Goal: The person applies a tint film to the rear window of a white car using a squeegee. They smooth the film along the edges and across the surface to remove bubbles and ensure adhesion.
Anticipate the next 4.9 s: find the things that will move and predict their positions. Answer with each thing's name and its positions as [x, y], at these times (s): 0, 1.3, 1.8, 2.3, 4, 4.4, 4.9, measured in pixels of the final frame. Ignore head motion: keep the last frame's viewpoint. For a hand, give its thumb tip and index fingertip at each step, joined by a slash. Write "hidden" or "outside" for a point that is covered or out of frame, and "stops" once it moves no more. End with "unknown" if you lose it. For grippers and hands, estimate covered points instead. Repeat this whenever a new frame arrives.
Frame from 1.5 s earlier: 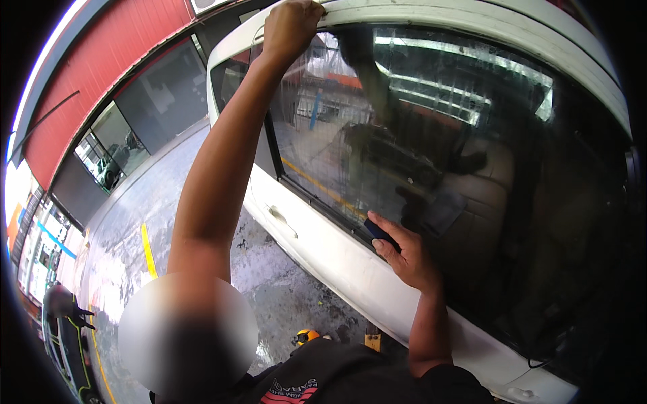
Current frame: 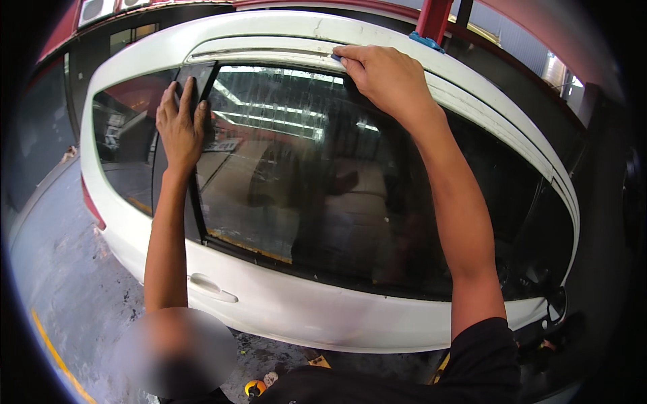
blue plastic scraper tool: [339, 58] hidden hidden hidden [355, 55] stops

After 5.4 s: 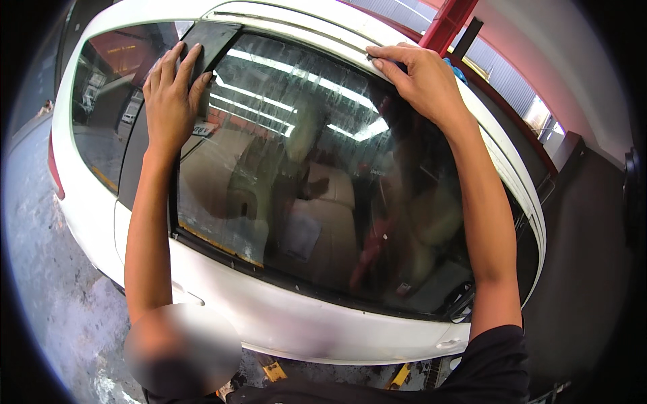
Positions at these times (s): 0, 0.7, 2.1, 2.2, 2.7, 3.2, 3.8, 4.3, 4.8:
blue plastic scraper tool: [392, 64] [383, 64] [427, 170] [411, 201] [373, 283] [363, 297] [352, 299] stops
left hand: [206, 72]/[197, 44] [207, 73]/[200, 44] [341, 57]/[344, 39] [355, 51]/[353, 40] [346, 45]/[337, 41] [341, 40]/[330, 35] [328, 37]/[322, 29] [344, 31]/[325, 29] [349, 39]/[338, 33]
right hand: [378, 59]/[373, 50] [371, 62]/[369, 53] [416, 164]/[424, 146] [404, 198]/[407, 179] [362, 281]/[351, 261] [356, 298]/[341, 282] [344, 299]/[324, 288] [341, 304]/[323, 293] [339, 296]/[322, 285]

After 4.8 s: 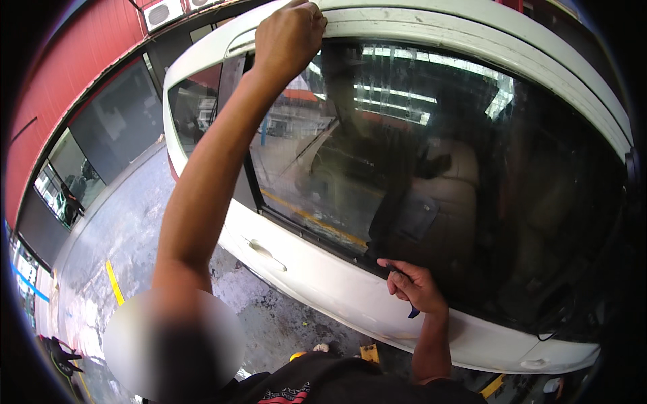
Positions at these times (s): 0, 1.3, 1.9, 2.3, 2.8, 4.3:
blue plastic scraper tool: [405, 282] [401, 292] [378, 148] [330, 155] [337, 180] [367, 23]
left hand: [324, 19]/[314, 19] [297, 24]/[295, 19] [272, 79]/[279, 69] [295, 127]/[297, 135] [284, 147]/[288, 125] [259, 68]/[245, 49]
right hand: [393, 275]/[381, 261] [398, 270]/[386, 256] [364, 155]/[373, 125] [317, 163]/[325, 131] [342, 161]/[334, 139] [350, 25]/[348, 22]

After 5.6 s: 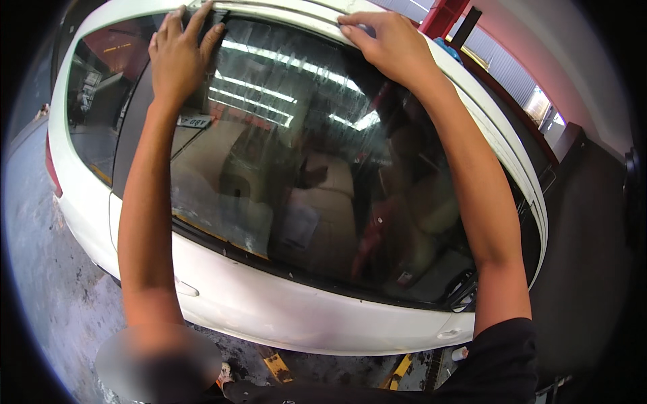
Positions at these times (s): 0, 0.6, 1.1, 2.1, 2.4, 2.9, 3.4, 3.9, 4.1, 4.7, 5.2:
blue plastic scraper tool: [364, 29] [372, 35] [385, 39] [368, 36] [367, 36] [365, 37] [379, 41] [381, 38] [378, 39] [374, 30] [373, 30]
right hand: [349, 30]/[346, 24] [359, 37]/[357, 29] [367, 37]/[367, 32] [354, 36]/[352, 28] [341, 24]/[344, 17] [357, 36]/[354, 30] [365, 37]/[372, 34] [361, 35]/[370, 33] [353, 32]/[361, 30] [355, 27]/[358, 25] [353, 29]/[355, 25]

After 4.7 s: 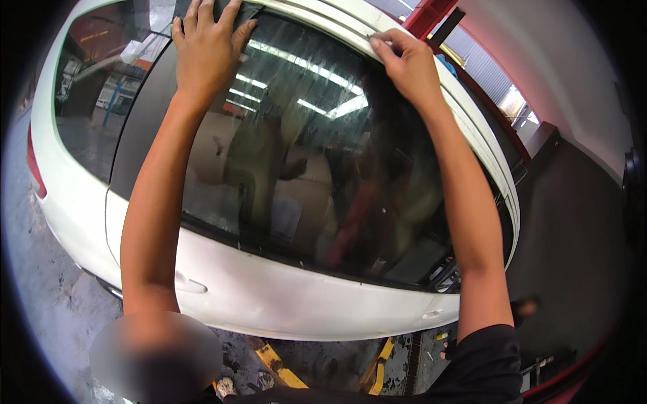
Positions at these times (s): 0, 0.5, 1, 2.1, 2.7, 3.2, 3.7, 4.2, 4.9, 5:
blue plastic scraper tool: [391, 47] [391, 48] [380, 38] [383, 57] [471, 241] [426, 272] [395, 263] [323, 322] [339, 259] [345, 251]
left hand: [253, 22]/outside [248, 25]/outside [251, 19]/outside [255, 26]/[241, 2] [233, 57]/[229, 35] [340, 108]/[341, 85] [350, 106]/[358, 82] [339, 35]/[338, 28] [349, 29]/[341, 24] [348, 29]/[341, 25]
right hand: [375, 43]/[376, 40] [374, 45]/[374, 40] [367, 36]/[367, 32] [373, 52]/[374, 50] [514, 180]/[493, 179] [459, 221]/[436, 233] [409, 225]/[395, 241] [307, 302]/[287, 306] [331, 253]/[311, 245] [340, 240]/[319, 230]

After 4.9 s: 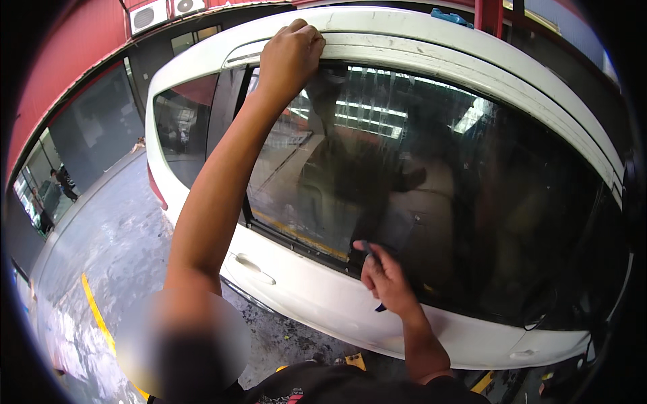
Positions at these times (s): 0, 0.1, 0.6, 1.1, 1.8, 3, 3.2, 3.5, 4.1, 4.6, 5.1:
blue plastic scraper tool: [377, 270] [380, 261] [372, 270] [367, 264] [359, 268] [353, 274] [373, 282] [398, 289] [382, 278] [383, 286] [380, 288]
left hand: [323, 42]/[317, 42] [324, 42]/[318, 42] [326, 44]/[318, 43] [319, 44]/[317, 46] [318, 44]/[315, 45] [320, 47]/[321, 42] [313, 46]/[313, 38] [285, 38]/[289, 29] [308, 43]/[306, 41] [298, 42]/[299, 39] [300, 49]/[301, 46]
right hand: [364, 261]/[351, 251] [370, 248]/[358, 238] [365, 255]/[353, 245] [360, 252]/[346, 243] [351, 252]/[338, 244] [345, 261]/[333, 252] [365, 268]/[353, 258] [391, 275]/[378, 268] [375, 269]/[360, 265] [373, 279]/[358, 273] [368, 283]/[354, 278]

